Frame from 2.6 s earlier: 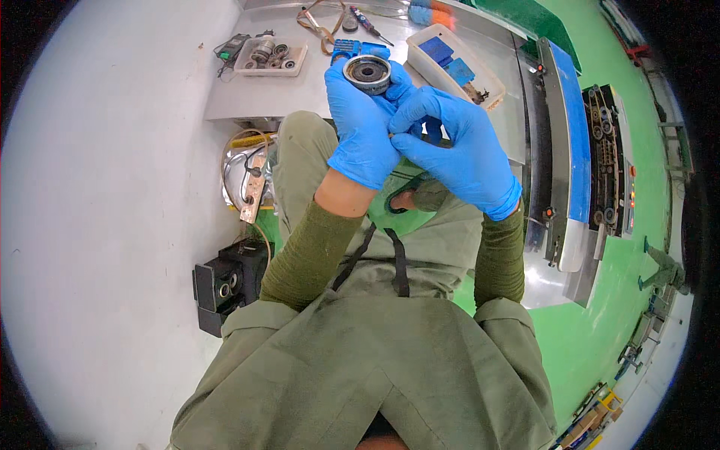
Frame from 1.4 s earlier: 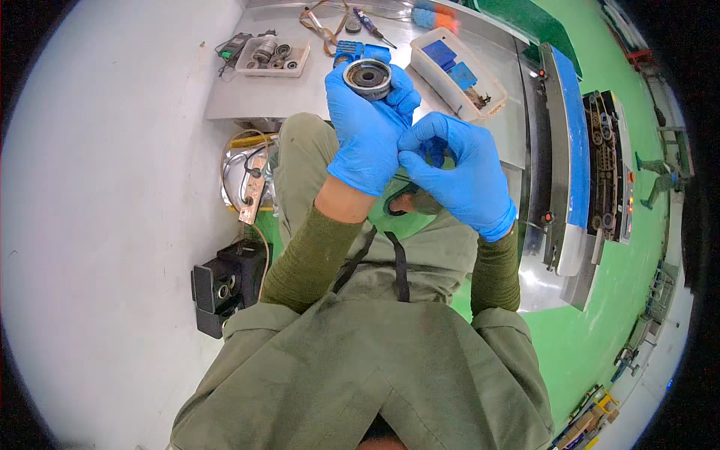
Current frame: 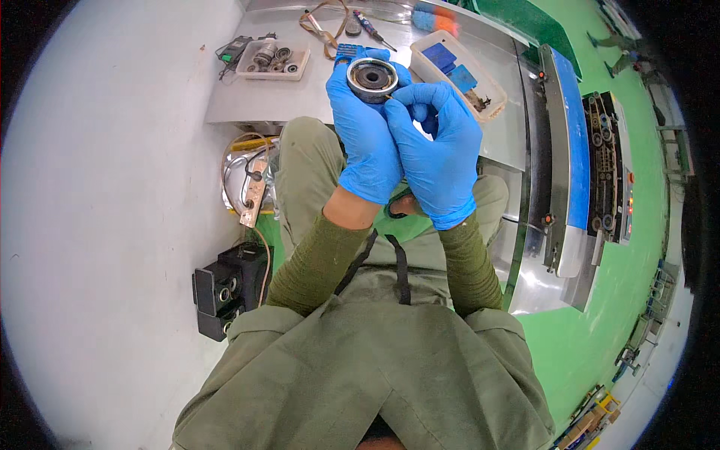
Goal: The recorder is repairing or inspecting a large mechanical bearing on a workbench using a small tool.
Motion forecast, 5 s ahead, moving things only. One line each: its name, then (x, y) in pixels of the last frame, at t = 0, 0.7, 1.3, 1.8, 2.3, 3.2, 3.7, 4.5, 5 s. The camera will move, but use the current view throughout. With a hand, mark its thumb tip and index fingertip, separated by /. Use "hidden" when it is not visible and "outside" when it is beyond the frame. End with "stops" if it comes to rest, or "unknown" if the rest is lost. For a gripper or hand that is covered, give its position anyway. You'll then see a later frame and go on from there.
round metal bearing housing: (371, 79) (378, 73) (389, 69) (407, 59) (425, 44) (437, 37) (436, 36) (431, 37) (428, 33)
left hand: (343, 66)/(383, 63) (344, 59)/(382, 52) (379, 52)/(414, 49) (376, 40)/(420, 30) (383, 32)/(423, 4) (416, 48)/(422, 13) (412, 44)/(421, 10) (392, 38)/(416, 6) (378, 26)/(431, 13)
right hand: (395, 107)/(405, 106) (401, 100)/(421, 90) (416, 89)/(411, 60) (431, 77)/(428, 43) (438, 69)/(442, 29) (456, 61)/(463, 20) (451, 62)/(461, 20) (445, 66)/(455, 22) (441, 60)/(447, 24)

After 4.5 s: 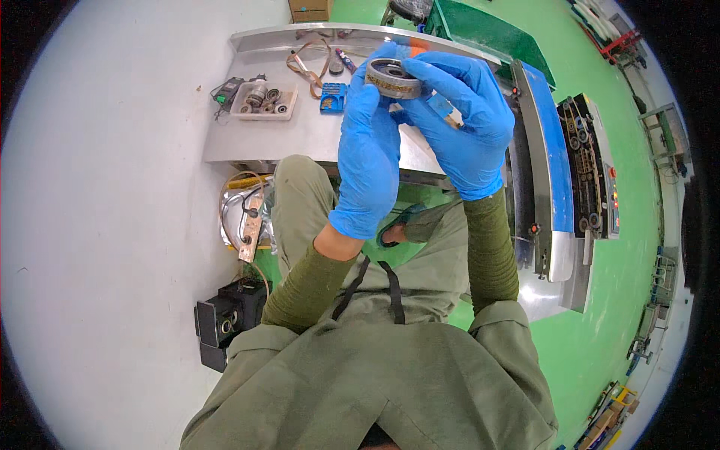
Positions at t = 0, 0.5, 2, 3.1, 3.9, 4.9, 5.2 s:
round metal bearing housing: (394, 78) (391, 74) (380, 78) (379, 80) (322, 116) (344, 146) (338, 148)
black seal ring: hidden hidden hidden hidden (380, 122) (341, 139) (337, 147)
left hand: (360, 83)/(381, 50) (350, 73)/(394, 55) (338, 75)/(387, 56) (336, 77)/(387, 59) (308, 102)/(334, 107) (332, 133)/(351, 136) (330, 135)/(348, 135)
right hand: (408, 102)/(411, 63) (404, 97)/(404, 65) (402, 99)/(405, 65) (400, 101)/(405, 69) (406, 118)/(412, 100) (348, 131)/(352, 128) (345, 138)/(347, 129)

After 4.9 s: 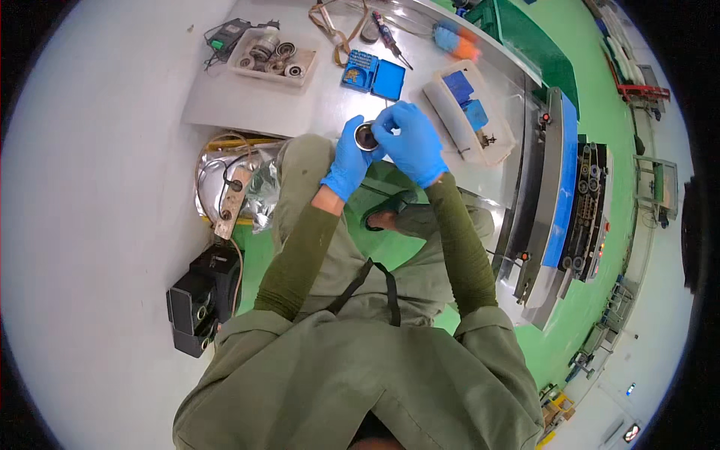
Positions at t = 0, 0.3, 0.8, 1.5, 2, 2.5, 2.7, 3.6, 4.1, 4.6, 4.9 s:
black seal ring: (371, 134) (362, 140) (367, 143) (355, 139) hidden hidden hidden hidden hidden hidden hidden
silver metal cap: (415, 123) (415, 123) (415, 123) (415, 123) (415, 123) (415, 123) (415, 123) (368, 128) (362, 136) stops
left hand: (356, 118)/(377, 126) (355, 121)/(378, 129) (358, 123)/(376, 130) (348, 124)/(364, 128) (344, 127)/(358, 125) (345, 122)/(360, 132) (346, 121)/(364, 133) (350, 122)/(368, 127) (352, 121)/(371, 127) (349, 121)/(370, 132) (352, 121)/(375, 135)
right hand: (385, 128)/(388, 125) (378, 135)/(380, 121) (364, 136)/(363, 128) (360, 150)/(356, 124) (348, 142)/(348, 128) (383, 121)/(386, 110) (415, 128)/(427, 119) (378, 135)/(376, 127) (364, 147)/(367, 129) (414, 130)/(424, 123) (404, 130)/(416, 134)

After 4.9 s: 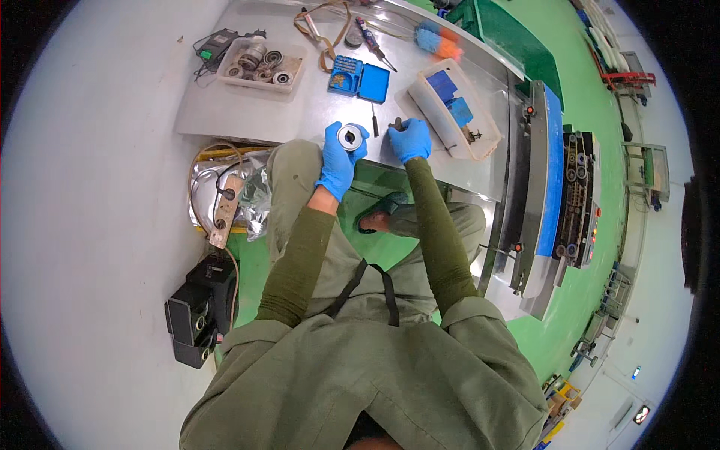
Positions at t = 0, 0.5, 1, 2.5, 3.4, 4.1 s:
dark three-pronged key tool: (397, 124) (368, 124) (352, 137) hidden (359, 141) (362, 142)
left hand: (338, 123)/(360, 135) (335, 122)/(355, 130) (336, 123)/(352, 129) (341, 127)/(354, 128) (348, 125)/(363, 137) (353, 127)/(365, 138)
right hand: (389, 129)/(401, 133) (373, 132)/(372, 123) (358, 137)/(355, 131) (358, 147)/(357, 140) (364, 142)/(368, 134) (369, 143)/(373, 140)

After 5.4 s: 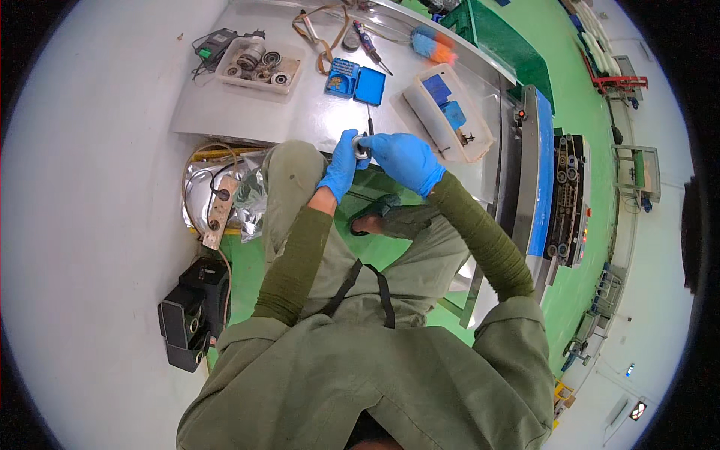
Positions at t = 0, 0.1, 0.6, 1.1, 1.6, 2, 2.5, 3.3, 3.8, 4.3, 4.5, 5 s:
round metal bearing housing: (360, 147) (361, 150) (357, 149) (346, 149) (351, 146) (357, 149) (341, 145) (356, 150) (365, 151) (343, 149) stops
silver metal cap: (360, 146) (361, 149) (357, 147) hidden hidden hidden (344, 144) (359, 150) (367, 151) (344, 148) (352, 149) (348, 152)
dark three-pronged key tool: (363, 145) (363, 145) (359, 146) hidden hidden hidden (392, 125) (398, 125) stops
brown belt strap: (321, 38) (321, 38) (321, 38) (321, 38) (321, 38) (321, 38) (321, 38) (321, 38) (346, 38) (474, 3) (532, 68) (454, 108)
left hand: (356, 131)/(363, 148) (356, 132)/(363, 148) (347, 133)/(357, 147) (336, 135)/(350, 143) (349, 137)/(345, 140) (351, 135)/(350, 140) (328, 130)/(349, 142) (341, 137)/(363, 149) (353, 137)/(371, 150) (334, 134)/(353, 147) (342, 135)/(360, 151) (344, 137)/(359, 154)
right hand: (374, 155)/(367, 146) (374, 152)/(363, 144) (364, 148)/(371, 147) (355, 139)/(363, 152) (359, 135)/(358, 152) (364, 135)/(360, 151) (381, 123)/(392, 125) (349, 58)/(367, 62) (384, 26)/(380, 30) (558, 12)/(536, 8) (561, 76)/(551, 74) (466, 137)/(473, 134)

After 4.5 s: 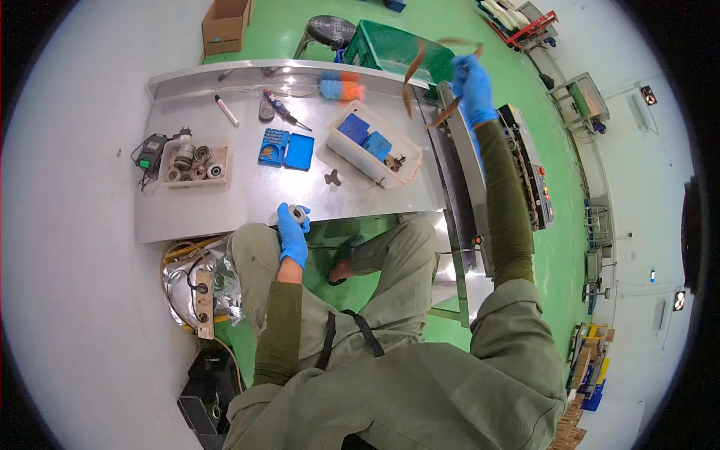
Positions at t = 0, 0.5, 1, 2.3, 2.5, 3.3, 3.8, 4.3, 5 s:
round metal bearing housing: (296, 214) (293, 218) (298, 217) (301, 224) (302, 222) (298, 221) (309, 215) (308, 225) (288, 219)
brown belt strap: (428, 70) (375, 137) (368, 138) (368, 138) (368, 138) (356, 126) (347, 117) (186, 84) (196, 89)
blue screwdriver bit case: (286, 150) (286, 150) (286, 150) (287, 150) (294, 143) (347, 125) (307, 100) (153, 85) (168, 95)
long translucent plastic bin: (375, 145) (375, 145) (375, 145) (375, 145) (375, 145) (362, 143) (333, 115) (176, 91) (190, 95)
left hand: (283, 203)/(304, 212) (286, 204)/(305, 215) (286, 206)/(306, 216) (289, 210)/(303, 220) (289, 209)/(306, 219) (286, 208)/(304, 219) (296, 205)/(313, 215) (295, 216)/(312, 226) (278, 208)/(295, 213)
right hand: (458, 63)/(448, 66) (396, 159)/(402, 152) (329, 164)/(340, 166) (276, 150)/(296, 128) (287, 154)/(306, 133) (350, 151)/(366, 136) (348, 148)/(356, 142) (185, 109)/(193, 103) (256, 141)/(265, 135)

